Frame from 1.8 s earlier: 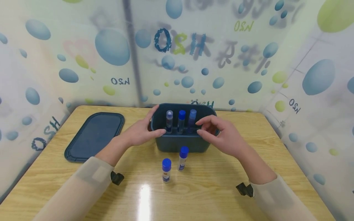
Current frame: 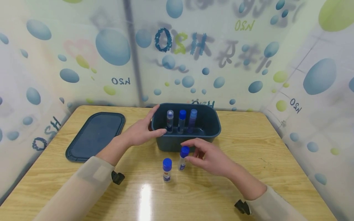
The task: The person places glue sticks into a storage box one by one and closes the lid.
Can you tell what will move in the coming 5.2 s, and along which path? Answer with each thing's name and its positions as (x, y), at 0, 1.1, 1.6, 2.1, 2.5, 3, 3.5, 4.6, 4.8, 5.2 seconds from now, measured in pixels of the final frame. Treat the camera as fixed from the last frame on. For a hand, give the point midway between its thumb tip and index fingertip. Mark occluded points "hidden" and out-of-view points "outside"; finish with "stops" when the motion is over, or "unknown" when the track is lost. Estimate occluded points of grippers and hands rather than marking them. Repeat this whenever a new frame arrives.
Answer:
white glue stick with blue cap: (184, 158) (190, 160) (198, 152) (202, 133) (201, 118) (194, 116) (186, 120) (172, 121) (172, 123) (171, 127)
right hand: (181, 152) (189, 155) (197, 147) (201, 125) (201, 108) (193, 107) (184, 111) (169, 115) (168, 117) (167, 122)

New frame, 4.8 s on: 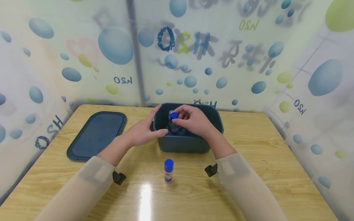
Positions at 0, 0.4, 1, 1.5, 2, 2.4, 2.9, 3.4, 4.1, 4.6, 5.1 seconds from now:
right hand: (170, 118) (169, 122) (168, 124) (168, 124) (168, 121) (170, 117) (174, 135) (180, 158) (174, 165) (167, 168) (165, 169)

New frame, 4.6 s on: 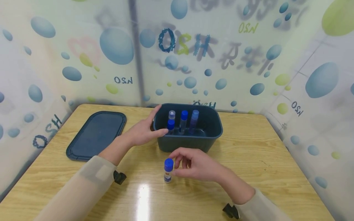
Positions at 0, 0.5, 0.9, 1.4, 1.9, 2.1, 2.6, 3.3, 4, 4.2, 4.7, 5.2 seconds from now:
white glue stick with blue cap: (168, 170) (168, 171) (168, 170) (171, 172) (180, 164) (184, 160) (194, 150) (201, 122) (194, 120) (192, 121) (186, 122) (186, 123)
right hand: (167, 167) (165, 169) (166, 169) (168, 170) (178, 162) (183, 159) (194, 147) (202, 116) (194, 114) (191, 116) (185, 117) (185, 120)

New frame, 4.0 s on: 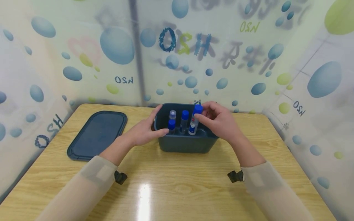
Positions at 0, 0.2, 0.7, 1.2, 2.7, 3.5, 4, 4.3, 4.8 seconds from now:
white glue stick with blue cap: (195, 120) (193, 122) (187, 122) (187, 123) (185, 129) stops
right hand: (195, 114) (192, 116) (186, 117) (186, 120) (183, 127) stops

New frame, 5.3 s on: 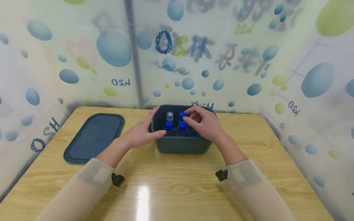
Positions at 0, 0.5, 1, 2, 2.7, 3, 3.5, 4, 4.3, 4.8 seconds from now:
left hand: (160, 118) (159, 119) (159, 118) (152, 114) (92, 130) (74, 140) (65, 148) stops
right hand: (182, 117) (203, 116) (210, 121) stops

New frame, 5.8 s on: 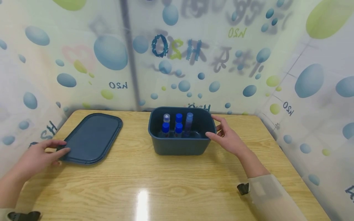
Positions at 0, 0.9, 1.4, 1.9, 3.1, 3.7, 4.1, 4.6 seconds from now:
dark blue plastic box lid: (91, 138) (92, 132) (92, 131) (90, 130) (109, 105) (135, 98) (157, 99) (177, 106)
left hand: (63, 146) (63, 135) (61, 132) (59, 131) (77, 119) (105, 107) (128, 103) (146, 108)

